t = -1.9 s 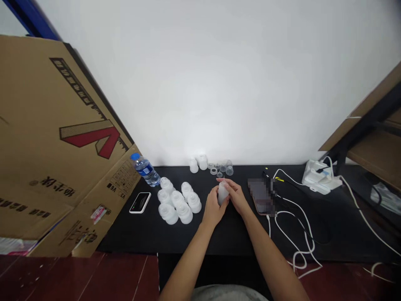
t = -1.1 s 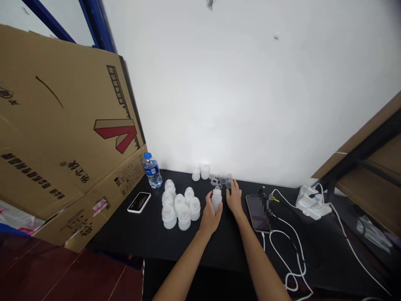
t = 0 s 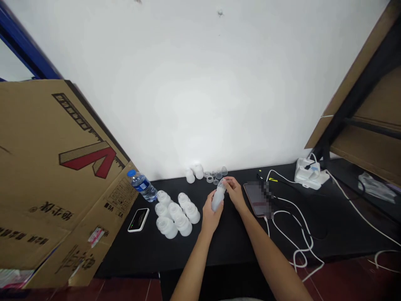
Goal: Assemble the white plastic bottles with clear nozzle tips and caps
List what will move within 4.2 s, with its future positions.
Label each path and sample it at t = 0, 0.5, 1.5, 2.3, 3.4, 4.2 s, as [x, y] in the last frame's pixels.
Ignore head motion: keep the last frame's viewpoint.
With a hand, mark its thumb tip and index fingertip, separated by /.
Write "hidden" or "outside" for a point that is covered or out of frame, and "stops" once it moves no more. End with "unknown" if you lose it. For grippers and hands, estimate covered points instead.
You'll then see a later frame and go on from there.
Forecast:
white plastic bottle: [217, 198] [216, 198] [216, 199] [209, 191] [196, 199] [196, 199]
clear plastic cap: [222, 184] [219, 185] [218, 184] [209, 184] [193, 193] [193, 193]
clear nozzle tip: [216, 181] [216, 181] [216, 181] [216, 181] [216, 181] [216, 194]
left hand: [221, 201]/[216, 191] [220, 201]/[214, 192] [220, 200]/[212, 190] [227, 209]/[227, 213] [226, 206]/[225, 214] [216, 201]/[218, 201]
right hand: [224, 181]/[224, 180] [222, 182]/[220, 182] [215, 191]/[215, 190] [206, 191]/[209, 182] [218, 181]/[218, 179] [215, 189]/[216, 192]

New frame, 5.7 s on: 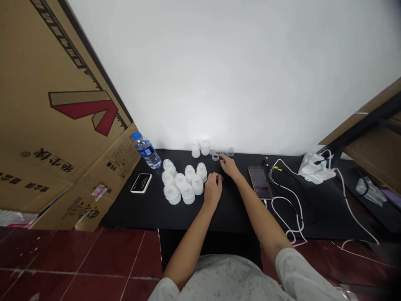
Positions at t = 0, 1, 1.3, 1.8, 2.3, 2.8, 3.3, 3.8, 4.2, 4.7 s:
translucent screw collar ring: [216, 157] [216, 157] [216, 157] [216, 158] [216, 159] [216, 160] [227, 168] [223, 174] [218, 175] [222, 176]
white plastic bottle: [205, 148] [237, 159] [232, 168] [220, 162] [206, 151] stops
left hand: [219, 177]/[221, 178] [220, 176]/[221, 176] [220, 175]/[219, 175] [223, 178]/[225, 177] [223, 179]/[226, 177] [223, 177]/[225, 176] [220, 176]/[222, 173] [220, 175]/[220, 169] [219, 174]/[219, 170] [224, 177]/[222, 170]
right hand: [221, 161]/[216, 156] [240, 156]/[246, 154] [231, 165]/[237, 157] [219, 164]/[220, 155] [205, 156]/[206, 147] [217, 163]/[216, 161] [229, 168]/[228, 170] [221, 179]/[222, 174] [222, 175]/[219, 174] [225, 173]/[224, 176]

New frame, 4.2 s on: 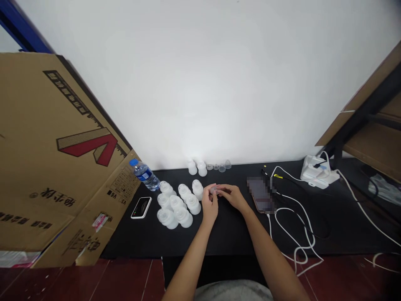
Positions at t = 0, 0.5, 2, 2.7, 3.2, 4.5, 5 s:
clear nozzle tip: [213, 191] [217, 191] [220, 190] [221, 191] [220, 189] [221, 194] [221, 190]
translucent screw collar ring: [214, 191] [218, 191] [220, 190] [221, 191] [220, 190] [221, 194] [221, 190]
white plastic bottle: [202, 169] [202, 169] [202, 169] [202, 169] [202, 169] [202, 169] [229, 167]
left hand: [215, 190]/[215, 185] [221, 192]/[218, 185] [222, 191]/[218, 190] [224, 193]/[220, 190] [221, 191]/[218, 185] [224, 195]/[222, 190] [224, 194]/[222, 188]
right hand: [219, 191]/[216, 189] [221, 188]/[221, 191] [224, 183]/[224, 187] [225, 183]/[225, 187] [224, 183]/[223, 186] [205, 173]/[202, 163] [229, 168]/[232, 167]

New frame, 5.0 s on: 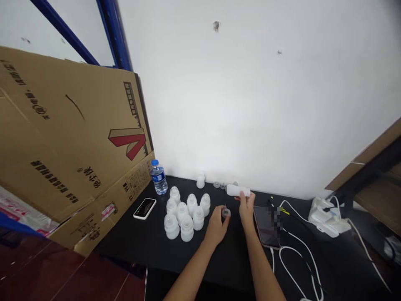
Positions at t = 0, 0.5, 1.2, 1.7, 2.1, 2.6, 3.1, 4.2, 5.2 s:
clear nozzle tip: [226, 213] [223, 211] [221, 209] hidden hidden hidden [220, 207] stops
white plastic bottle: [237, 191] [240, 213] [233, 227] [232, 227] [231, 228] [231, 227] [232, 225] [232, 228] [234, 228]
left hand: [229, 217]/[228, 211] [224, 211]/[223, 208] [225, 212]/[223, 212] [224, 211]/[221, 214] [224, 211]/[220, 217] [222, 211]/[224, 207] [222, 210]/[223, 205] [226, 214]/[222, 218] [227, 215]/[223, 216]
right hand: [238, 192]/[240, 192] [239, 213]/[244, 209] [232, 231]/[236, 222] [232, 232]/[234, 221] [236, 236]/[231, 222] [228, 234]/[236, 224] [231, 230]/[234, 225] [228, 232]/[236, 229] [231, 231]/[238, 227]

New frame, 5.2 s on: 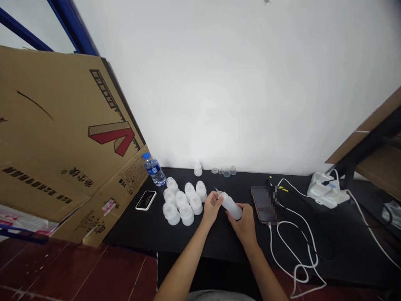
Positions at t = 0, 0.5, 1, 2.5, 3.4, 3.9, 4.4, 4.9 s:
clear nozzle tip: [217, 191] [218, 193] [220, 193] [217, 180] [231, 186] [230, 183] [227, 184] [227, 186]
translucent screw collar ring: [221, 196] [221, 198] [222, 198] [218, 186] [229, 190] [230, 187] [226, 189] [226, 189]
white plastic bottle: [232, 207] [230, 210] [229, 210] [219, 199] [224, 200] stops
right hand: [229, 210]/[236, 206] [226, 211]/[234, 212] [225, 213]/[232, 213] [231, 182]/[231, 169] [241, 179]/[240, 178] [234, 181]/[231, 179] [230, 183]/[227, 182] [227, 185]/[229, 188]

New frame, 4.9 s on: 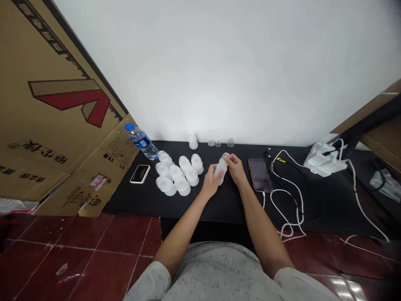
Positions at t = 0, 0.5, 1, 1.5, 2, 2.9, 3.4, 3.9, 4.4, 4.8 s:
clear nozzle tip: [224, 158] [224, 156] [223, 154] [221, 153] [237, 148] [203, 163] stops
translucent screw collar ring: [223, 161] [222, 160] [222, 158] [220, 157] [233, 151] [203, 166] stops
white plastic bottle: [220, 171] [219, 171] [219, 170] [219, 167] [225, 157] [202, 170] stops
white plastic bottle: [193, 141] [193, 141] [193, 141] [193, 141] [193, 141] [193, 141] [193, 141] [195, 145] [206, 153] [212, 153]
left hand: [223, 170]/[220, 166] [221, 169]/[220, 167] [222, 168]/[219, 166] [227, 174]/[217, 164] [232, 184]/[231, 185] [231, 182]/[233, 176] [232, 183]/[229, 186] stops
right hand: [224, 157]/[227, 160] [225, 160]/[220, 155] [226, 158]/[220, 158] [220, 162]/[217, 160] [226, 156]/[227, 155] [199, 175]/[199, 165] [203, 147]/[199, 139] [198, 142]/[199, 144] [209, 149]/[209, 149] [216, 145]/[212, 141]

